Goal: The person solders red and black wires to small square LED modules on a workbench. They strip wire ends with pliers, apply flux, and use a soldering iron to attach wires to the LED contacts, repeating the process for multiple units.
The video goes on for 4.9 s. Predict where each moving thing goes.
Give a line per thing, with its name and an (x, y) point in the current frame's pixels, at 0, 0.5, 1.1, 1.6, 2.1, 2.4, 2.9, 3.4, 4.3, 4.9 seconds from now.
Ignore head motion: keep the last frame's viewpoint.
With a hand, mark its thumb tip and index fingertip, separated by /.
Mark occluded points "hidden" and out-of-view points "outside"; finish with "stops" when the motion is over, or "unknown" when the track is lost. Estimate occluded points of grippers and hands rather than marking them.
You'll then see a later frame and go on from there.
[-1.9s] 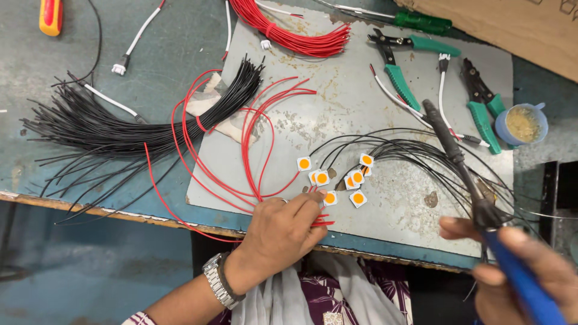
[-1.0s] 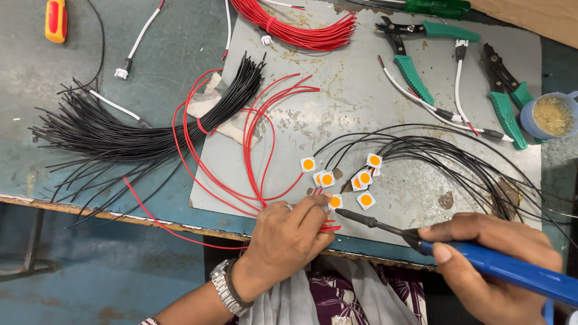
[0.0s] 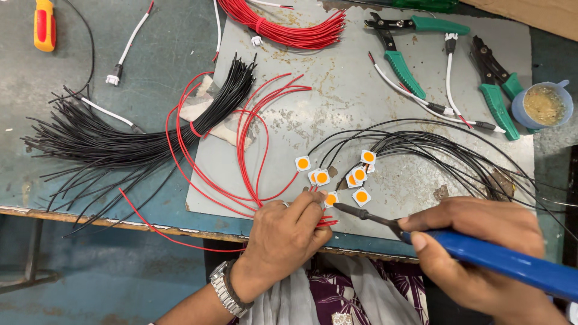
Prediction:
blue-handled soldering iron: (456, 246) (452, 246) (460, 239) (494, 263) (456, 257) (438, 252) (432, 250) (443, 249) (423, 154) (404, 124)
loose bunch of red wires: (256, 200) (257, 200) (257, 201) (251, 190) (247, 180) (248, 179) (249, 179) (249, 179) (241, 174) (241, 174)
square LED module with wire: (331, 200) (331, 200) (331, 200) (331, 200) (331, 200) (331, 200) (331, 200) (331, 200) (324, 171) (324, 167)
square LED module with wire: (322, 177) (322, 177) (322, 177) (322, 177) (322, 177) (322, 177) (322, 177) (322, 177) (322, 177) (308, 171)
left hand: (321, 224)/(315, 211) (322, 223)/(314, 215) (322, 224)/(316, 211) (315, 223)/(312, 209) (307, 215)/(301, 208) (306, 214)/(305, 203) (308, 214)/(309, 201) (307, 211)/(311, 198) (301, 196)/(299, 178) (304, 187)/(305, 181)
right hand: (415, 232)/(417, 223) (403, 234)/(403, 223) (425, 225)/(425, 216) (477, 250)/(475, 234) (427, 243)/(424, 229) (403, 236)/(399, 224) (388, 235)/(384, 223) (406, 231)/(403, 218) (387, 179)/(406, 160) (379, 144)/(395, 128)

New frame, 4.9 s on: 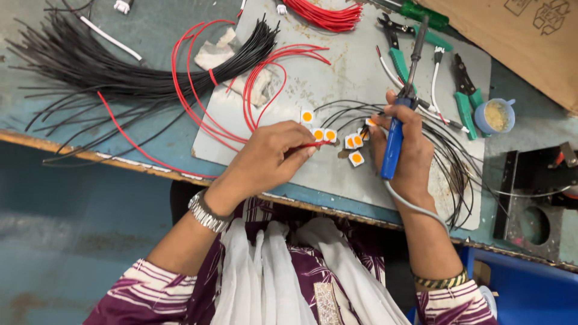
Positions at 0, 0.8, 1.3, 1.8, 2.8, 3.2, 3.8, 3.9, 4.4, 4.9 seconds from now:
blue-handled soldering iron: (401, 110) (376, 148) (368, 149) (359, 161) (486, 207) (439, 225) (424, 218) (422, 218) (430, 214) (422, 211)
loose bunch of red wires: (252, 129) (261, 134) (263, 138) (264, 141) (265, 146) stops
square LED module with wire: (331, 135) (336, 153) stops
square LED module with wire: (357, 159) (333, 171) (329, 173) stops
left hand: (311, 151)/(311, 146) (310, 172)/(314, 160) (310, 182)/(308, 174) (310, 187)/(314, 179) stops
right hand: (374, 126)/(394, 111) (341, 174)/(367, 149) (337, 177)/(360, 153) (334, 184)/(351, 160) (498, 234)/(494, 201) (422, 213)/(419, 203) (398, 204)/(395, 195) (395, 204)/(392, 196) (403, 199)/(402, 193) (395, 196)/(396, 194)

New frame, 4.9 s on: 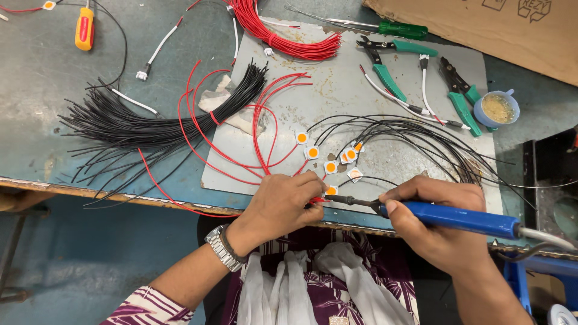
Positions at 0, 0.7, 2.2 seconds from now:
blue-handled soldering iron: (422, 212) (435, 214) (427, 211)
right hand: (391, 201)/(393, 199) (404, 201)/(403, 197) (401, 200)/(397, 195)

